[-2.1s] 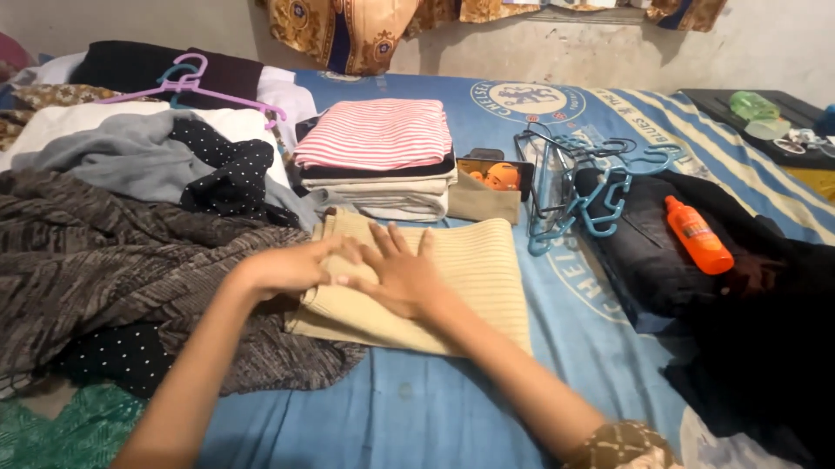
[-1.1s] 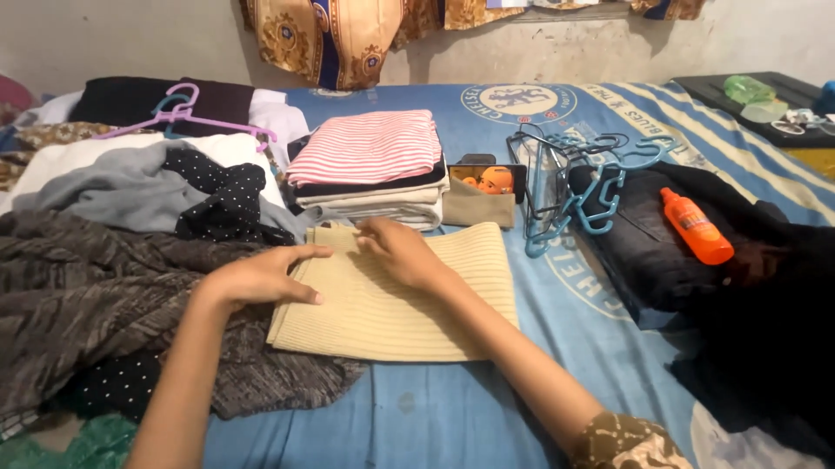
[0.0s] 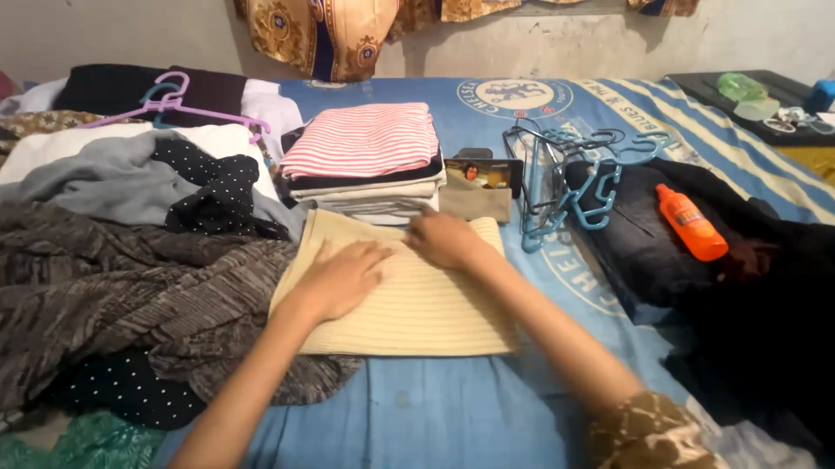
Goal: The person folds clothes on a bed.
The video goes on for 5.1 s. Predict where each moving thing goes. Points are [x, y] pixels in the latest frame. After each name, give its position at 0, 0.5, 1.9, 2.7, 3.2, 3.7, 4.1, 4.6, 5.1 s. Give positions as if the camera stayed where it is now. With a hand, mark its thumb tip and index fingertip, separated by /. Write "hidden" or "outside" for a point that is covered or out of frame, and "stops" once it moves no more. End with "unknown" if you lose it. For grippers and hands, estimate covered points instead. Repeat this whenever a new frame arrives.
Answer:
left hand: [382, 275]/[389, 248] [395, 292]/[392, 243] [474, 293]/[483, 270] [519, 343]/[522, 342] [512, 359]/[505, 355] [523, 381]/[529, 373] [532, 389]/[547, 360] [513, 365]/[515, 363] [518, 353]/[507, 349]
right hand: [405, 240]/[417, 234] [460, 232]/[478, 241] [484, 241]/[494, 223] stops

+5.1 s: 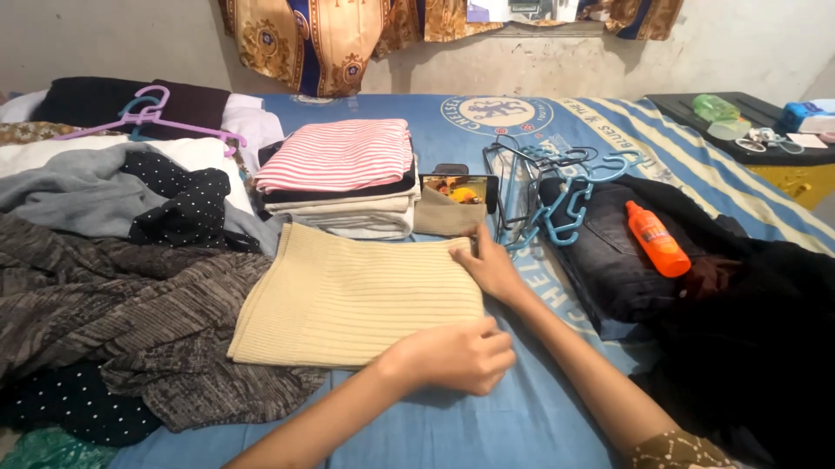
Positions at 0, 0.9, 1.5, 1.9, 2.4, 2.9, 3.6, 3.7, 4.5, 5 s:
orange spray bottle: [658, 241] [658, 241] [658, 241] [658, 241] [658, 241] [658, 241] [637, 218] [643, 197] [500, 231] [448, 255]
left hand: [484, 365]/[474, 360] [493, 396]/[478, 387] [487, 362]/[510, 326] [488, 362]/[508, 329] [476, 325]/[493, 311] [411, 279]/[398, 246] [408, 279]/[395, 248] [406, 278]/[395, 247] [282, 255]/[291, 243] [285, 253]/[290, 244]
right hand: [452, 250]/[468, 233] [456, 242]/[467, 227] [467, 221]/[473, 224] [463, 229]/[467, 225] [463, 233]/[462, 216] [428, 271]/[444, 236] [622, 208]/[648, 203] [636, 184]/[638, 191] [492, 214]/[482, 176] [439, 236]/[458, 207]

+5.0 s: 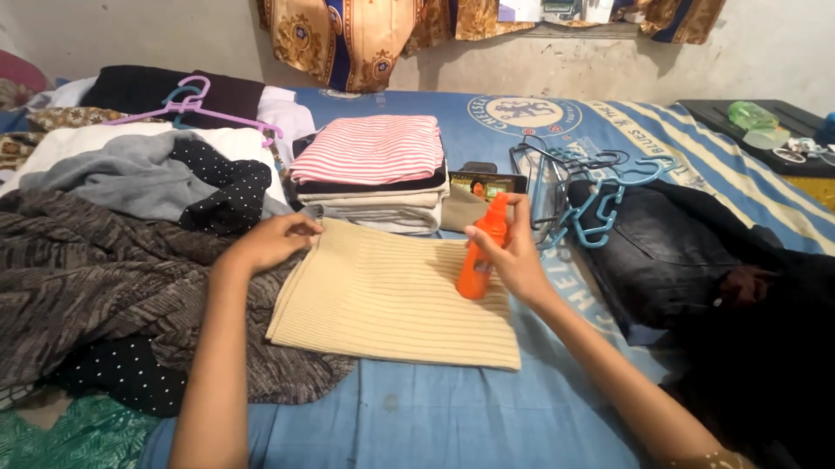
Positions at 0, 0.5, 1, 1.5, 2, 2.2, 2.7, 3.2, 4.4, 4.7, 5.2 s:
orange spray bottle: [484, 248] [473, 248] [466, 256] [426, 290] [478, 255] [510, 228] [569, 245] [633, 224] [668, 242] stops
left hand: [316, 241]/[321, 232] [307, 238]/[318, 235] [308, 229]/[318, 233] [308, 228]/[316, 233] [307, 229]/[317, 233] [306, 230]/[317, 232] [307, 227]/[314, 233] [309, 230]/[316, 233] [352, 264]/[350, 228] [340, 256]/[331, 234] [335, 281]/[337, 234]
right hand: [470, 231]/[490, 203] [462, 249]/[485, 185] [458, 268]/[449, 222] [426, 310]/[402, 270] [474, 275]/[454, 230] [504, 253]/[490, 209] [546, 256]/[523, 216] [596, 221]/[605, 175] [464, 281]/[477, 264] [487, 277]/[487, 255] [480, 296]/[468, 251]

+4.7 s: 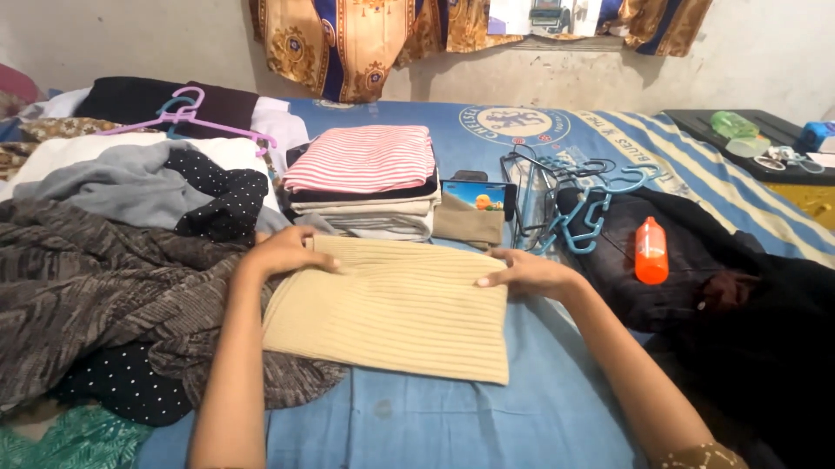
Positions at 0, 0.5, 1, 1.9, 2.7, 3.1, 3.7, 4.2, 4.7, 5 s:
beige ribbed knit top: [394, 307] [396, 306] [390, 298] [437, 290] stops
left hand: [335, 265]/[326, 243] [331, 290]/[332, 243] [329, 242]/[323, 224] [305, 249]/[359, 228] [351, 231]/[344, 237] [358, 215]/[354, 211] [367, 231]/[352, 198] [351, 255]/[332, 256] [369, 284]/[361, 284] [339, 297]/[348, 288]
right hand: [481, 285]/[481, 263] [474, 303]/[463, 259] [474, 302]/[461, 261] [597, 309]/[558, 265] [452, 281]/[450, 253] [454, 283]/[450, 255] [452, 284]/[450, 255] [454, 281]/[452, 250] [423, 316]/[410, 273] [422, 315]/[411, 273]

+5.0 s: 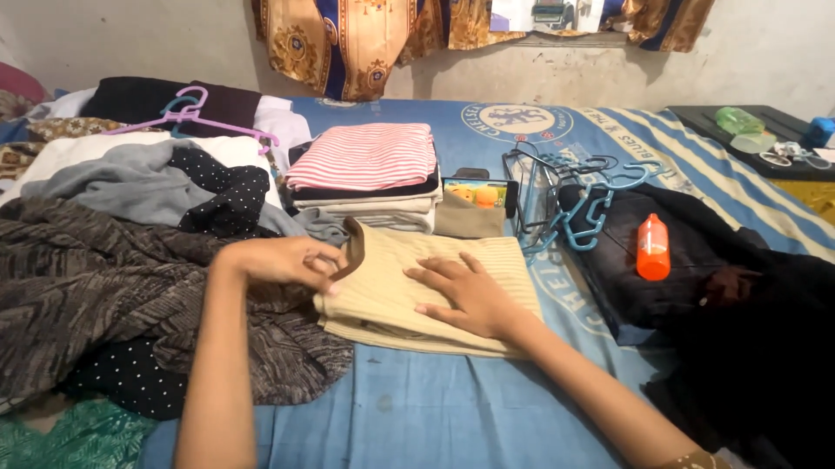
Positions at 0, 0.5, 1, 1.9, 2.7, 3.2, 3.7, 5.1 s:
orange spray bottle: [652, 249] [652, 249] [652, 249] [652, 249] [652, 249] [652, 249] [652, 249] [563, 233]
left hand: [335, 293]/[345, 284] [309, 296]/[330, 280] [305, 302]/[334, 286] [303, 310]/[333, 284] [416, 262]/[401, 229] [390, 247]/[368, 220] [377, 242]/[347, 215] [376, 246]/[345, 218]
right hand: [419, 310]/[408, 269] [418, 306]/[407, 269] [419, 307]/[406, 269] [404, 363]/[371, 312] [472, 264]/[470, 239] [471, 264]/[470, 239] [467, 261]/[468, 238] [554, 240]/[536, 203]

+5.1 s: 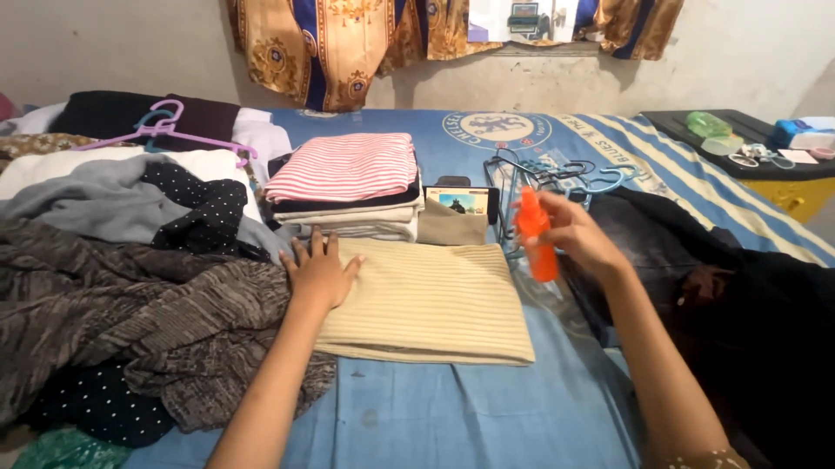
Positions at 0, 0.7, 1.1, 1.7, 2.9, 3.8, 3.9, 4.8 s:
orange spray bottle: [536, 236] [525, 240] [577, 262] [543, 246] [497, 241] [568, 225] [570, 228] [555, 303]
left hand: [362, 256]/[330, 230] [361, 257]/[331, 228] [362, 256]/[331, 229] [329, 246]/[327, 229] [277, 229]/[292, 244] [276, 232]/[288, 240] [277, 231]/[287, 241] [453, 297]/[448, 266]
right hand: [534, 244]/[515, 208] [499, 250]/[498, 201] [547, 276]/[513, 228] [525, 262]/[498, 211] [485, 259]/[476, 211] [556, 198]/[561, 168] [558, 203]/[554, 193] [451, 279]/[449, 262]

